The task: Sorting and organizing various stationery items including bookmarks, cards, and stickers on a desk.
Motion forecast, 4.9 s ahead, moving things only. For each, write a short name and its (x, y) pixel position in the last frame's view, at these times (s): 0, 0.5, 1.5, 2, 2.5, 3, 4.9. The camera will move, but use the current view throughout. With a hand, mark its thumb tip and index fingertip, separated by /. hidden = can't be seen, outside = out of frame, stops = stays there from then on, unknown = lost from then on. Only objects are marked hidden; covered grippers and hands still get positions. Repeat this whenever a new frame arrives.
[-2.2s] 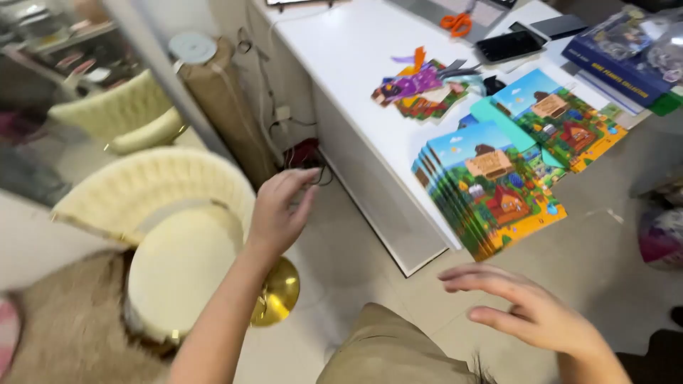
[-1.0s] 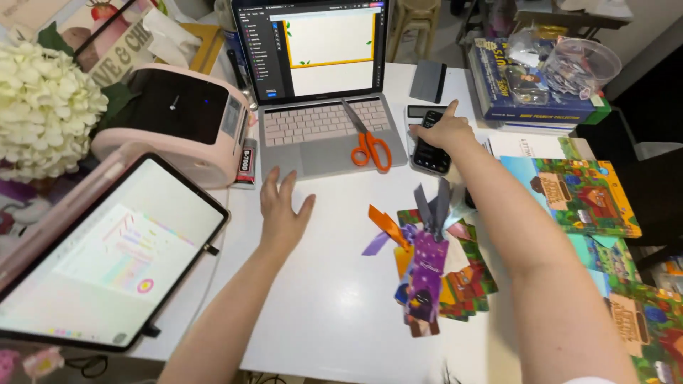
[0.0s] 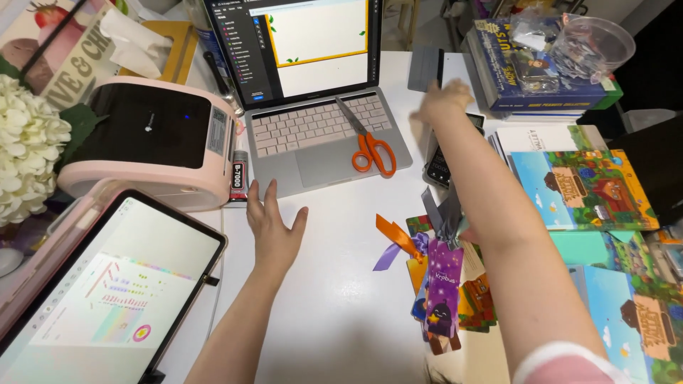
silver laptop: (315, 98) (315, 98) (340, 100) (353, 85) (349, 91) stops
gray card wallet: (426, 69) (459, 71) (467, 87) stops
left hand: (303, 211)/(274, 182) (306, 209)/(276, 181) (303, 188)/(276, 166) (302, 165)/(281, 140) (304, 155)/(281, 131) (307, 155)/(283, 132) (373, 245)/(380, 235)
right hand: (414, 118)/(442, 84) (427, 85)/(436, 82) (415, 38)/(410, 44) (430, 31)/(440, 30) (417, 23)/(428, 20) (403, 80)/(428, 68) (496, 49)/(505, 44)

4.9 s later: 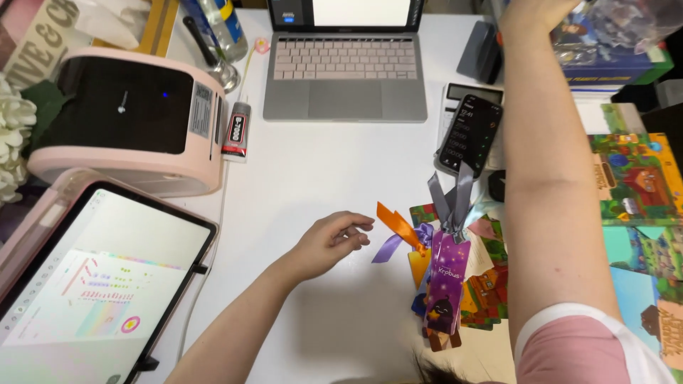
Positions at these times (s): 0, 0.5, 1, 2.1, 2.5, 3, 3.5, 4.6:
left hand: (361, 239)/(371, 227) (365, 232)/(373, 219) (360, 272)/(365, 263) outside/(263, 320) outside (300, 335)/(292, 298) (272, 319)/(275, 287) (254, 323)/(274, 282)

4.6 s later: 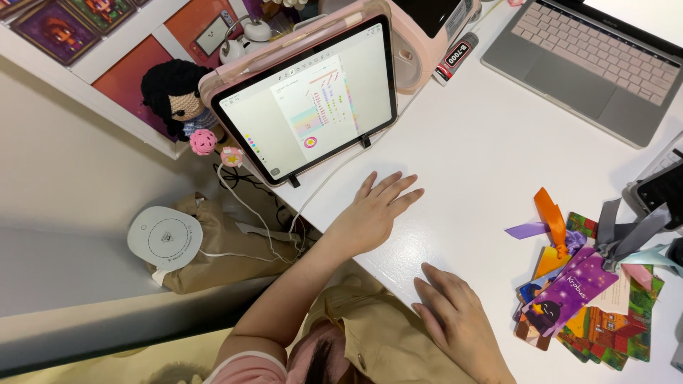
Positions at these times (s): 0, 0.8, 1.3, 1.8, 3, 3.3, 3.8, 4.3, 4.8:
Stardew Valley farm-cover notebook: hidden hidden outside outside outside (602, 364) (414, 237) (399, 219) (406, 218)
left hand: (380, 212)/(419, 192) (379, 218)/(418, 202) (383, 213)/(419, 208) (447, 268)/(479, 270) outside (575, 361)/(586, 346) (421, 201)/(412, 173) (400, 186)/(391, 153) (592, 295)/(654, 290)
right hand: (416, 306)/(418, 282) (416, 303)/(419, 281) (450, 311)/(450, 295) outside outside outside (427, 292)/(484, 253) (432, 317)/(471, 268) outside

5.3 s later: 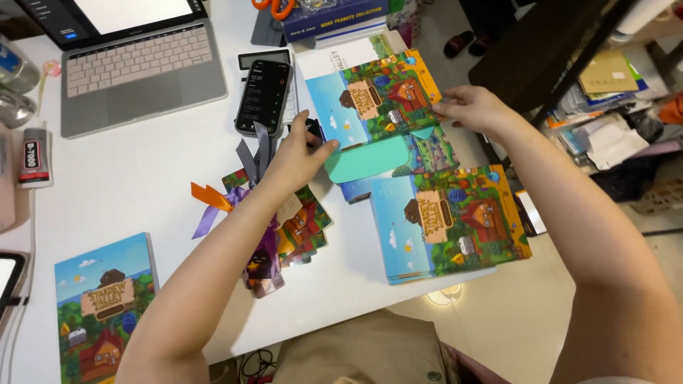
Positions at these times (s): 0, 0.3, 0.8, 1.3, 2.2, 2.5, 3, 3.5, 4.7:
Stardew Valley farm-cover notebook: (374, 100) (376, 90) (366, 38) (355, 66) (355, 66) (353, 64) (403, 6) outside outside
large teal corner punch: (368, 159) (368, 159) (368, 159) (368, 159) (376, 148) (360, 151) (263, 167) (244, 204) (225, 35)
small teal corner punch: (423, 133) (423, 133) (423, 133) (423, 133) (359, 137) (332, 143) (222, 166) (203, 207) (198, 35)
left hand: (335, 141)/(308, 110) (330, 137)/(308, 106) (308, 63)/(289, 36) (339, 136)/(321, 104) (362, 134)/(350, 114) (335, 143)/(329, 126) (218, 170)/(221, 152) (198, 212)/(203, 194) (206, 38)/(191, 34)
right hand: (435, 105)/(444, 93) (436, 99)/(439, 83) (438, 36)/(436, 27) (410, 89)/(436, 67) (364, 128)/(363, 113) (392, 68)/(414, 58) outside outside (374, 97)/(368, 54)

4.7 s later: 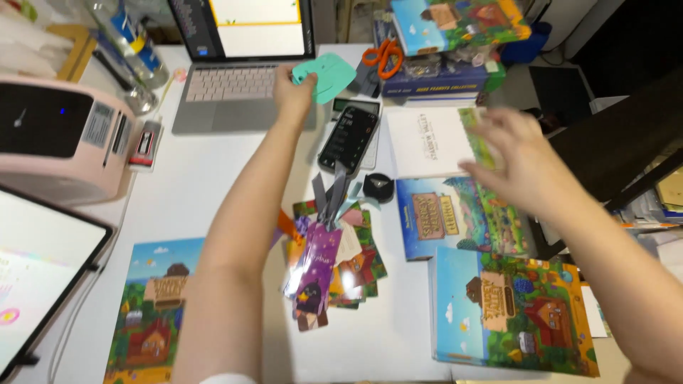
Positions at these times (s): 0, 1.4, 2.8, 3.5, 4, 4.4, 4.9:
large teal corner punch: (329, 77) (349, 75) stops
small teal corner punch: (309, 74) (347, 77) stops
blue Stardew Valley guidebook: (459, 218) (459, 218) (459, 218) (459, 218) (445, 208) (426, 219) (385, 216)
left hand: (313, 76)/(301, 70) (405, 142)/(404, 133) (431, 156)/(446, 151) (422, 260)/(438, 229) (425, 251)/(424, 238) (397, 238)/(379, 215) (337, 232)/(319, 209)
right hand: (466, 169)/(469, 129) (482, 146)/(502, 140) (452, 173)/(433, 146) (491, 237)/(458, 205) (476, 228)/(451, 197) (458, 230)/(429, 199) (423, 218)/(400, 186)

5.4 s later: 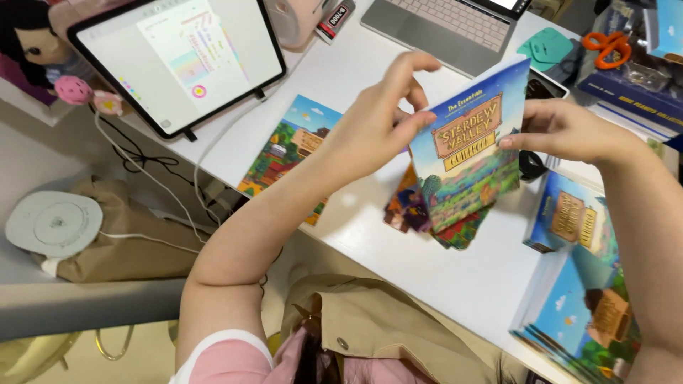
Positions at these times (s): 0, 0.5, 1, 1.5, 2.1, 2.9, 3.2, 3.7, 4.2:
Stardew Valley farm-cover notebook: (293, 149) (304, 161) (268, 119) (290, 160) (309, 141) (317, 146) (302, 151) (302, 143) (299, 143)
blue Stardew Valley guidebook: (470, 144) (483, 135) (388, 174) (335, 113) (340, 77) (349, 77) (334, 79) (333, 84) (330, 86)
left hand: (430, 115)/(435, 71) (278, 230)/(306, 185) (221, 163)/(243, 140) (258, 213)/(280, 190) (265, 122)/(269, 82) (276, 121)/(277, 104) (284, 108)/(282, 108) (295, 105)/(282, 98) (291, 106)/(282, 89)
right hand: (508, 146)/(487, 127) (517, 134)/(513, 125) (416, 175)/(423, 161) (359, 140)/(339, 151) (338, 144)/(367, 106) (345, 150)/(361, 127) (324, 136)/(348, 119) (328, 135)/(375, 109) (326, 130)/(367, 90)

